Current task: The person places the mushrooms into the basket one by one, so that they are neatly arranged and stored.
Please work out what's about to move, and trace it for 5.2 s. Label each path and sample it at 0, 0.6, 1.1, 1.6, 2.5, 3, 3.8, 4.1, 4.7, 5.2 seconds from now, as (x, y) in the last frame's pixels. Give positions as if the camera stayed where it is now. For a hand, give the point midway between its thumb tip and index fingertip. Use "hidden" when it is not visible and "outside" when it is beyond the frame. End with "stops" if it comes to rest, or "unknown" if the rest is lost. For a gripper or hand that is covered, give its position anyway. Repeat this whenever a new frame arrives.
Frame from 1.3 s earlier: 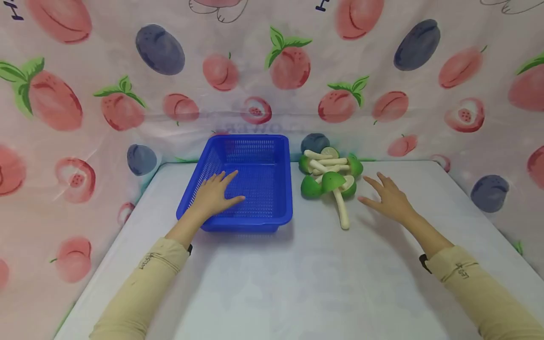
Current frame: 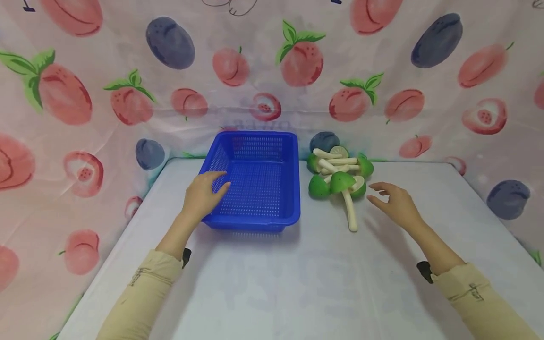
green-capped toy mushroom: (347, 196) (347, 196) (347, 196) (347, 196) (347, 194) (351, 189) (335, 179) (325, 176) (299, 160) (289, 143)
right hand: (370, 192) (358, 193) (357, 197) (349, 201) (348, 203) (351, 197) (337, 185) (328, 180) (302, 165) (296, 148)

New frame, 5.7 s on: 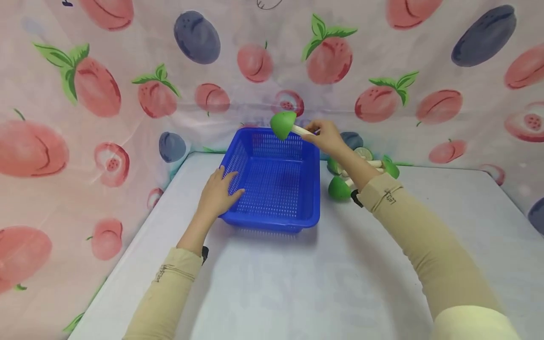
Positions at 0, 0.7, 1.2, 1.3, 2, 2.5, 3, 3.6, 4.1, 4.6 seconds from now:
green-capped toy mushroom: (296, 129) (268, 123) (261, 139) (262, 143) (264, 156) (270, 156) stops
right hand: (303, 134) (275, 128) (267, 142) (268, 146) (271, 156) (277, 156) (277, 153) (264, 135) (271, 133) (281, 134)

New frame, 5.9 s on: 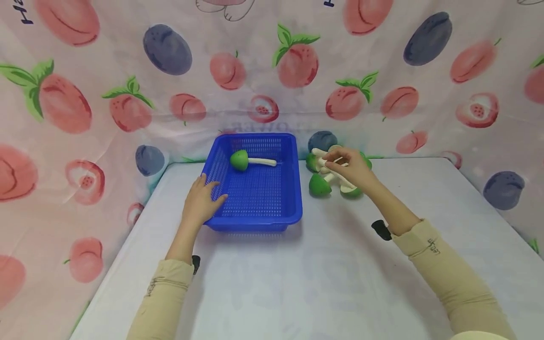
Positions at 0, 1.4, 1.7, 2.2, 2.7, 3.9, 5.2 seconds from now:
green-capped toy mushroom: (343, 179) (343, 179) (342, 177) (343, 180) (338, 176) (320, 164) (282, 155)
right hand: (326, 162) (359, 181) (358, 182) (362, 180) (358, 174) (337, 160) (296, 150)

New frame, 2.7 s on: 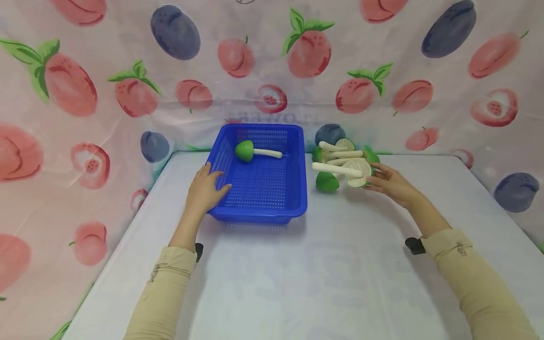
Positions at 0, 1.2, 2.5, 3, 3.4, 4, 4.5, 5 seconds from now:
green-capped toy mushroom: (346, 171) (328, 158) (288, 147) (277, 155) (273, 160) stops
right hand: (366, 170) (346, 155) (304, 142) (287, 151) (281, 157) stops

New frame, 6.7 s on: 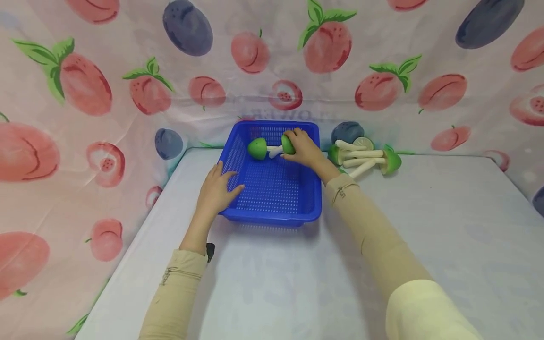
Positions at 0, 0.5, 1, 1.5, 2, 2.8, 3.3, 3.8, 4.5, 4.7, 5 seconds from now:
right hand: (283, 146) (289, 155) (293, 147) (295, 153) (286, 150) (289, 146) (314, 150) (339, 158) (360, 169) stops

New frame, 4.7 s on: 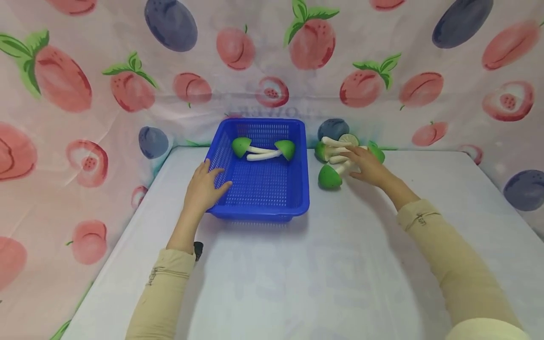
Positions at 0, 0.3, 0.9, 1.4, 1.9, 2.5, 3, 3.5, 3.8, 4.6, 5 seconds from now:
green-capped toy mushroom: (340, 170) (340, 170) (340, 170) (339, 169) (340, 161) (338, 149) (322, 148) (303, 143) (289, 137) (242, 125) (237, 125)
right hand: (346, 164) (344, 166) (341, 168) (341, 169) (342, 162) (339, 152) (326, 151) (312, 148) (299, 142) (253, 130) (247, 130)

